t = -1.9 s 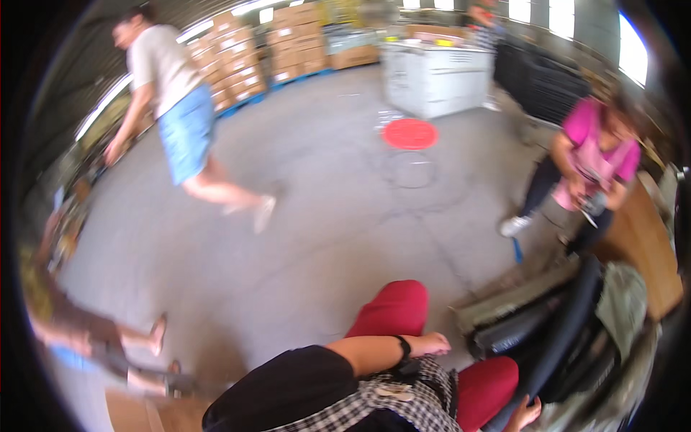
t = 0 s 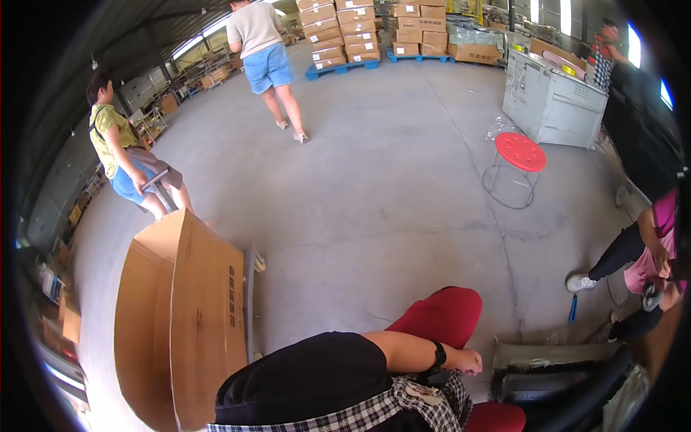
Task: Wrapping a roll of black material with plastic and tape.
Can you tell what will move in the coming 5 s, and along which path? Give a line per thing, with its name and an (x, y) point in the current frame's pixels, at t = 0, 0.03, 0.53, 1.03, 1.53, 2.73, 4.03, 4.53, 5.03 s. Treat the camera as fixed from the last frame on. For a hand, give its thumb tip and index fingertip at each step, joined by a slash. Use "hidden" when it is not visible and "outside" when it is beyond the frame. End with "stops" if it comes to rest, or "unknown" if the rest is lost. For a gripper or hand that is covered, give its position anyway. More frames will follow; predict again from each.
left hand: (479, 371)/(479, 372) (479, 371)/(479, 371) (476, 371)/(478, 371) (473, 372)/(475, 371) (465, 364)/(466, 366) stops
right hand: (512, 419)/(524, 423) (512, 419)/(524, 423) (511, 425)/(523, 430) outside outside unknown

